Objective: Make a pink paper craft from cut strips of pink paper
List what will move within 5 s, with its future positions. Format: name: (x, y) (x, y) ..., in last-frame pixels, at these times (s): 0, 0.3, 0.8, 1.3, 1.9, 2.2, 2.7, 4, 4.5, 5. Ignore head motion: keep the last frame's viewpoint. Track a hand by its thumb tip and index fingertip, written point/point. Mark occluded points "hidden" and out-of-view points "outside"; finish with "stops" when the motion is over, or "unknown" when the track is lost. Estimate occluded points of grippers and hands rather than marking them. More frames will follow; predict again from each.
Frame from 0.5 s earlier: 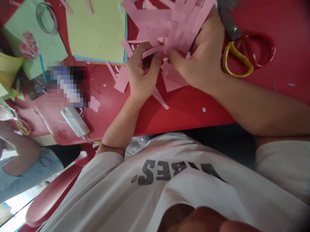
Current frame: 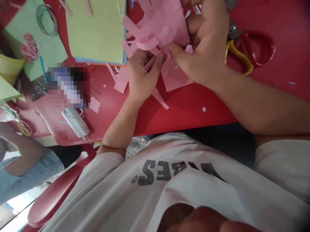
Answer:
pink woven paper craft: (164, 24) (165, 22) (159, 26) (160, 21) (161, 19) (162, 21) (161, 22) (163, 25) (167, 19) (166, 20)
left hand: (162, 53)/(155, 63) (167, 60)/(155, 68) (166, 56)/(155, 68) (165, 55)/(162, 57) (164, 56)/(164, 60) (163, 56)/(164, 61) (162, 56)/(166, 58) (164, 56)/(164, 65) (159, 59)/(154, 46) (157, 54)/(155, 45)

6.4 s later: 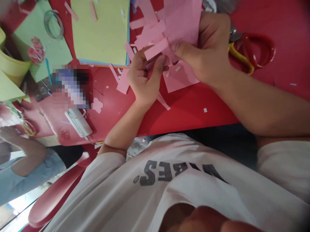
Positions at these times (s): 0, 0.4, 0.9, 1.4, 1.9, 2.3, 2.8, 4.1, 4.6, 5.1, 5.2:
pink woven paper craft: (174, 27) (179, 36) (180, 32) (181, 24) (180, 31) (182, 30) (178, 36) (176, 39) (177, 39) stops
left hand: (162, 60)/(153, 49) (164, 62)/(153, 48) (162, 60)/(151, 46) (163, 59)/(157, 47) (163, 61)/(156, 52) (161, 65)/(156, 58) (158, 64)/(149, 41) (161, 56)/(161, 49) (162, 59)/(161, 51) stops
right hand: (175, 45)/(184, 55) (176, 51)/(176, 47) (174, 47)/(174, 48) (177, 38)/(182, 41) (180, 36)/(182, 31) (178, 39)/(184, 32) (176, 45)/(178, 45) (176, 49)/(179, 46) stops

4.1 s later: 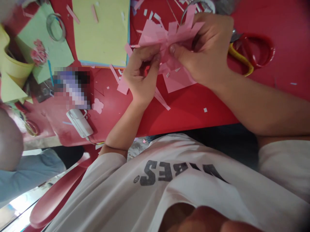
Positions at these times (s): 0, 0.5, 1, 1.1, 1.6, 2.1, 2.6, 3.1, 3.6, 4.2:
pink woven paper craft: (175, 40) (176, 41) (178, 40) (178, 40) (179, 44) (178, 45) (178, 46) (176, 43) (171, 42) (170, 48)
left hand: (161, 57)/(160, 51) (162, 60)/(160, 53) (161, 61)/(158, 52) (162, 64)/(158, 54) (162, 62)/(157, 58) (162, 62)/(158, 54) (161, 59)/(159, 52) (159, 58)/(158, 51) (157, 61)/(142, 42) (158, 56)/(152, 51)
right hand: (175, 50)/(178, 47) (177, 49)/(178, 48) (176, 50)/(178, 47) (176, 49)/(177, 49) (178, 54)/(182, 51) (175, 53)/(178, 52) (176, 53)/(177, 49) (175, 51)/(180, 49) (176, 47)/(172, 44) (172, 52)/(172, 54)

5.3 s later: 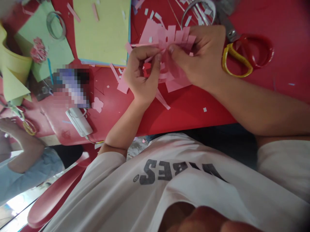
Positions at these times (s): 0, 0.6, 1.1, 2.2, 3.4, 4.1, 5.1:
pink woven paper craft: (173, 45) (178, 45) (175, 43) (172, 45) (171, 49) (172, 47) (174, 25)
left hand: (161, 57)/(158, 53) (166, 64)/(167, 57) (161, 59)/(160, 51) (161, 55)/(160, 50) (160, 54)/(154, 51) (162, 54)/(157, 51) (137, 53)/(137, 38)
right hand: (175, 49)/(173, 58) (180, 42)/(179, 58) (177, 47)/(179, 57) (176, 48)/(175, 53) (173, 54)/(171, 53) (174, 55)/(171, 51) (174, 46)/(178, 41)

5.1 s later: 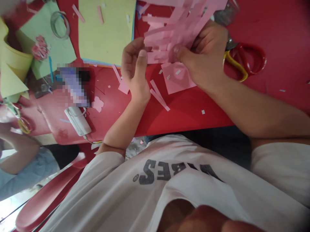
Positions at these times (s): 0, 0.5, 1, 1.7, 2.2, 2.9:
pink woven paper craft: (177, 31) (185, 17) (179, 16) (167, 39) (166, 42) (171, 42)
left hand: (142, 55)/(141, 41) (155, 53)/(155, 59) (161, 62)/(141, 47) (160, 60)/(142, 43) (160, 58)/(153, 52) (163, 60)/(159, 54)
right hand: (176, 50)/(181, 46) (180, 39)/(181, 32) (181, 36)/(179, 42) (169, 53)/(171, 56) (168, 57)/(168, 60) (172, 53)/(170, 49)

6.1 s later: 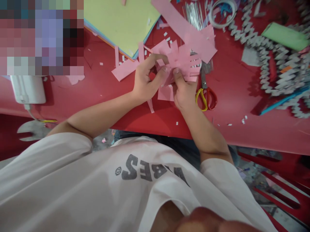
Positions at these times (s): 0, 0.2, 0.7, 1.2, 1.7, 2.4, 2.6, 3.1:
right hand: (175, 71)/(175, 70) (174, 70)/(178, 67) (178, 69)/(181, 65) (177, 69)/(183, 65) (178, 67)/(181, 62) (177, 68)/(177, 64) (175, 69)/(179, 62) (177, 69)/(177, 69)

